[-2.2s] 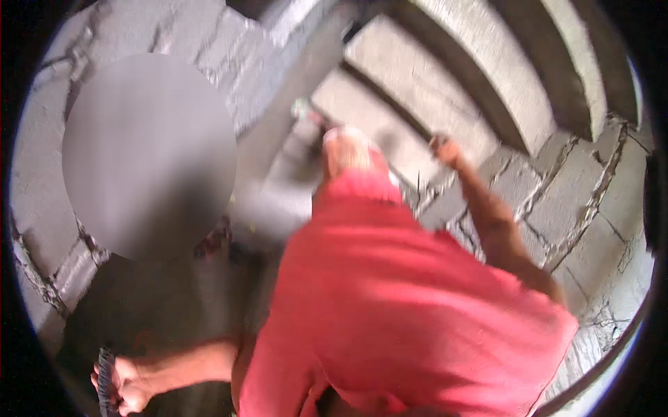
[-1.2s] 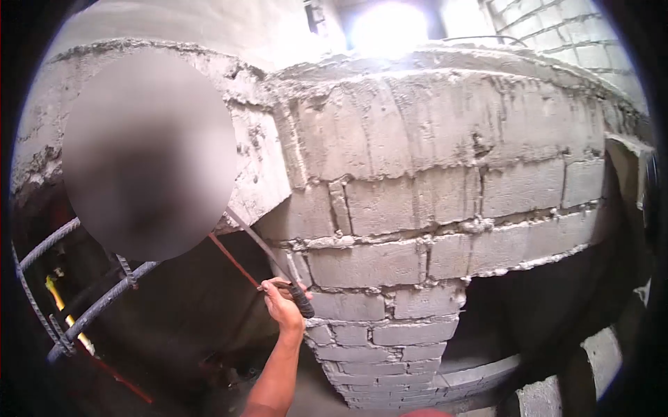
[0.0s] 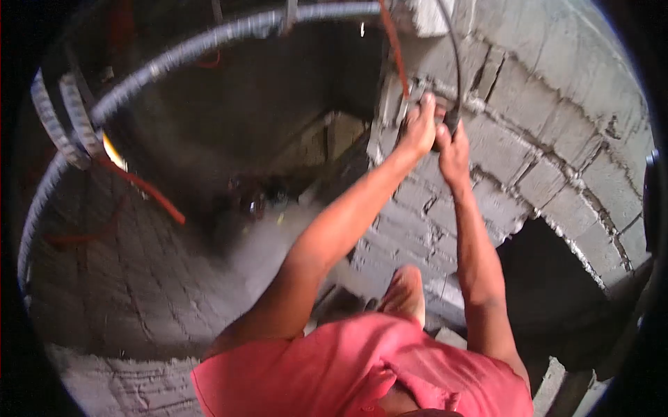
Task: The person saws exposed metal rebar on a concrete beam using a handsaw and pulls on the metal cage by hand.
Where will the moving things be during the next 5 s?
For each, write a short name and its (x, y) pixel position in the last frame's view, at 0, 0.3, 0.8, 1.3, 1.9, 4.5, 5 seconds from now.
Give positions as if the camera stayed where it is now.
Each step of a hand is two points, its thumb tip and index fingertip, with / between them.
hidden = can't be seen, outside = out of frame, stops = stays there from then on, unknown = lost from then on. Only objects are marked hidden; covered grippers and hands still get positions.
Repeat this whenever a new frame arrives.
hacksaw with orange blade: (430, 63) (452, 100) (426, 83) (397, 66) (399, 78) (398, 48) (409, 60)
left hand: (429, 94)/(440, 111) (392, 113)/(368, 111) (334, 69)/(280, 62) outside/(289, 1) outside (458, 114)/(434, 141) (458, 111)/(436, 142)
right hand: (441, 123)/(439, 111) (438, 123)/(437, 119) (436, 132)/(433, 124) (440, 129)/(431, 126) (432, 135)/(428, 138) unknown

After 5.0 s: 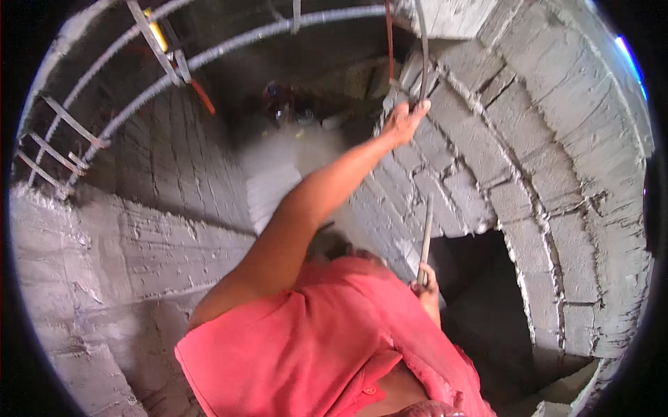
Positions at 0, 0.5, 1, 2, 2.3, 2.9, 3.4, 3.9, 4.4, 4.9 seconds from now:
hacksaw with orange blade: (409, 52) (407, 44) (404, 36) (416, 45) (418, 36) (432, 32) (430, 32) (428, 34) (433, 31) (430, 36)
metal pipe: (427, 240) (428, 233) (510, 201) (460, 96) (392, 47) (231, 22) outside (227, 2) (213, 32) outside
left hand: (428, 102)/(411, 118) (426, 103)/(410, 120) (430, 102)/(421, 111) (432, 106)/(419, 115) (431, 106)/(425, 111) (438, 108)/(429, 114) (434, 106)/(424, 116) (430, 106)/(424, 117) (435, 107)/(431, 113) (434, 107)/(425, 117)
right hand: (414, 280)/(419, 263) (430, 234)/(437, 234) (570, 218)/(571, 214) (493, 287)/(487, 265) (432, 303)/(461, 253) (181, 251)/(206, 183) (300, 209)/outside (167, 177)/(209, 140) (174, 315)/(194, 271) unknown

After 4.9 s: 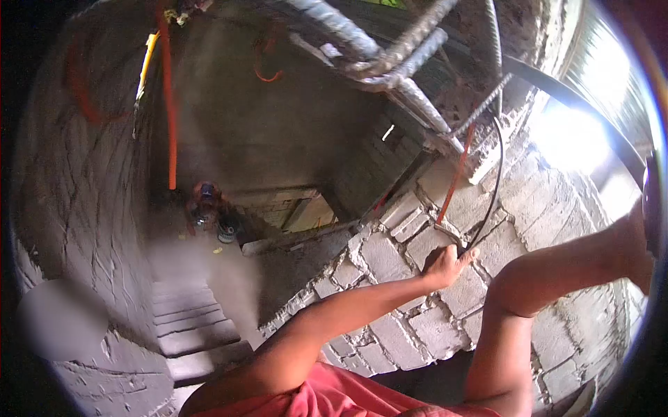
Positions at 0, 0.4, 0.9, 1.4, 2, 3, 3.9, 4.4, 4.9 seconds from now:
hacksaw with orange blade: (479, 182) (469, 187) (463, 190) (453, 195) (461, 189) (490, 176) (488, 168) (478, 175) (485, 182)
metal pipe: (605, 130) hidden (632, 222) (605, 202) hidden hidden hidden hidden hidden
left hand: (477, 250)/(451, 260) (475, 249)/(453, 261) (469, 243)/(453, 260) (461, 242)/(449, 259) (481, 244)/(451, 249) (520, 238)/(506, 222) (513, 216)/(508, 214) (507, 224)/(507, 224) (513, 231)/(509, 232)

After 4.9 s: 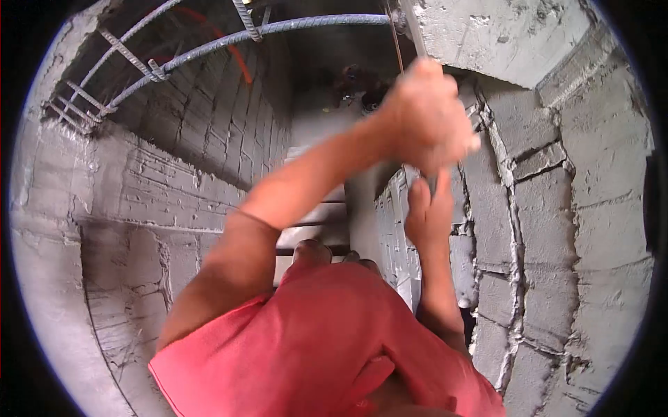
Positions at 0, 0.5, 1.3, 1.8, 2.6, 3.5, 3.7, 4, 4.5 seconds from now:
hacksaw with orange blade: (412, 60) (414, 84) (416, 57) (403, 33) (407, 38) (419, 80) (414, 54) (408, 25) (419, 86)
left hand: (467, 160)/(439, 153) (459, 172)/(435, 163) (475, 147)/(437, 139) (469, 128)/(439, 120) (475, 141)/(442, 133) (470, 172)/(442, 159) (475, 160)/(448, 149) (473, 130)/(445, 116) (473, 189)/(442, 179)
right hand: (417, 183)/(429, 163) (418, 204)/(430, 178) (423, 185)/(431, 167) (412, 169)/(432, 149) (420, 177)/(441, 149) (420, 194)/(434, 170) (418, 189)/(436, 167) (416, 162)/(437, 136) (416, 214)/(433, 191)

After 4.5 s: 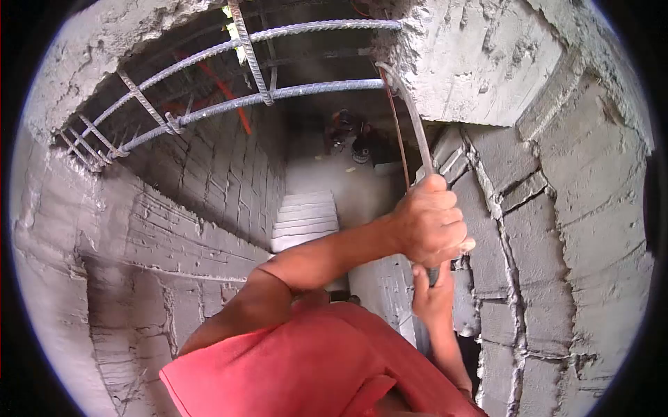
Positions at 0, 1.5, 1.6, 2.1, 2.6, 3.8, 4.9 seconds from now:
hacksaw with orange blade: (412, 146) (411, 145) (402, 104) (408, 115) (410, 142) (408, 121) (412, 156)
left hand: (463, 231)/(436, 227) (461, 224)/(437, 220) (458, 183)/(432, 178) (462, 196)/(434, 187) (460, 222)/(431, 216) (453, 199)/(435, 194) (460, 239)/(432, 230)
right hand: (416, 257)/(429, 235) (413, 243)/(428, 223) (407, 213)/(418, 198) (417, 222)/(428, 206) (412, 244)/(422, 227) (414, 226)/(424, 203) (414, 251)/(421, 238)

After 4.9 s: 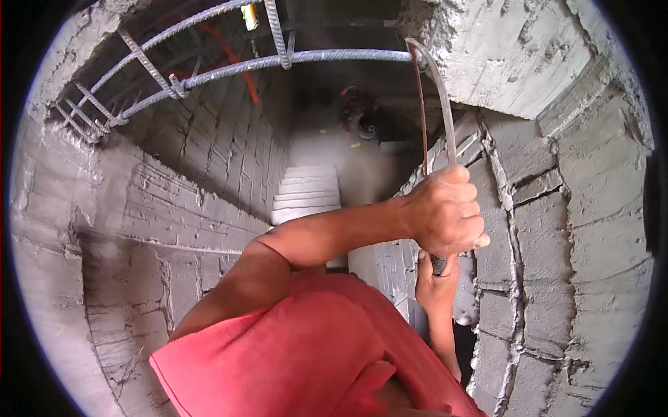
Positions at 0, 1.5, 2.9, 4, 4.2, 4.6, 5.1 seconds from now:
hacksaw with orange blade: (437, 136) (437, 126) (435, 86) (432, 63) (434, 116) (432, 102) (438, 70)
left hand: (482, 229)/(455, 216) (481, 225)/(454, 214) (484, 187)/(461, 176) (489, 156)/(458, 146) (479, 211)/(449, 199) (480, 197)/(450, 185) (496, 158)/(463, 149)
right hand: (430, 235)/(437, 222) (430, 243)/(440, 219) (430, 217)/(440, 195) (431, 190)/(440, 178) (429, 222)/(440, 202) (424, 222)/(434, 205) (438, 208)/(457, 174)

